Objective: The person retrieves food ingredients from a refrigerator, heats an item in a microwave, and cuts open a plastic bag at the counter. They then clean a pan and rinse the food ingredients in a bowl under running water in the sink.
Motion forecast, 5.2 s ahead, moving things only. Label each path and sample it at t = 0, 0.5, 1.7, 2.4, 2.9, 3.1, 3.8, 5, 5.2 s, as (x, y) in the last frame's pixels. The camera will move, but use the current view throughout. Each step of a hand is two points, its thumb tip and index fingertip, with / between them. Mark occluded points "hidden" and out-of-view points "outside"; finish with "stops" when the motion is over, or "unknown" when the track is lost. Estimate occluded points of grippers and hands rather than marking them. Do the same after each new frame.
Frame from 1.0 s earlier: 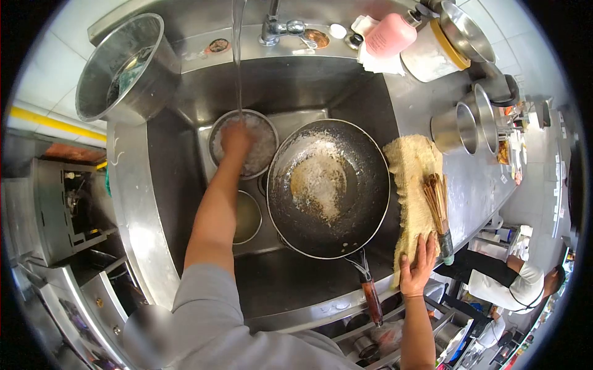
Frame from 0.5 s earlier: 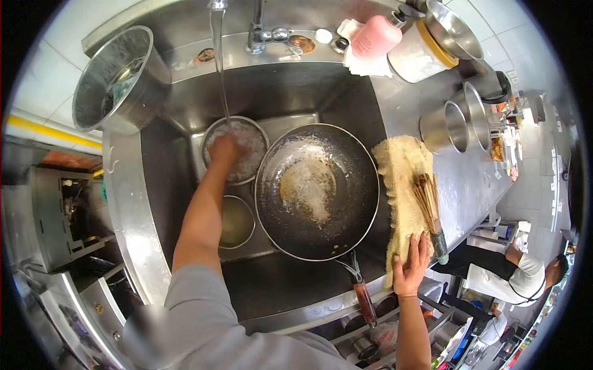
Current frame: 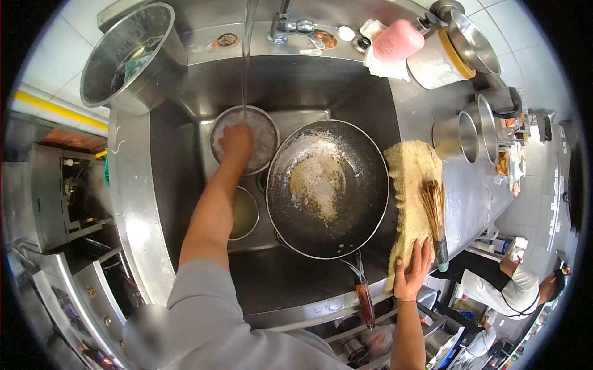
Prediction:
left hand: (248, 137)/(244, 132) (247, 127)/(245, 123) (227, 132)/(220, 133) (236, 128)/(241, 131) (241, 132)/(242, 132) (245, 129)/(245, 130) (256, 142)/(248, 124) (246, 138)/(245, 125) (241, 140)/(232, 137)

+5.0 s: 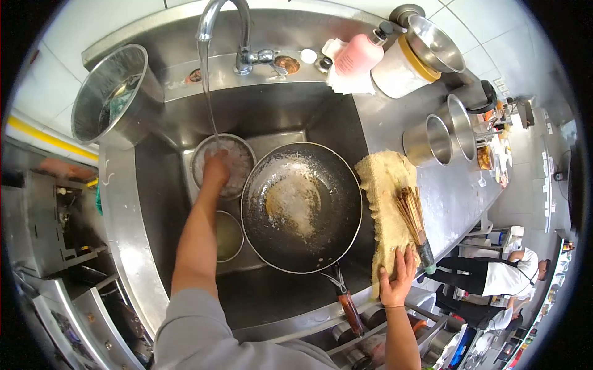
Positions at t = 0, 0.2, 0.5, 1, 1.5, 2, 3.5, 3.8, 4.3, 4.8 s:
pale pink food pieces: (230, 166) (226, 163) (226, 164) (224, 164) (230, 166) (217, 161) (228, 170) (215, 167) (216, 166) (224, 168)
left hand: (225, 164)/(224, 152) (221, 166)/(212, 164) (211, 157)/(223, 152) (211, 169)/(218, 164) (225, 159)/(219, 147) (242, 163)/(238, 151) (224, 162)/(221, 155) (239, 173)/(236, 157) (235, 171)/(234, 167) (216, 167)/(205, 151)

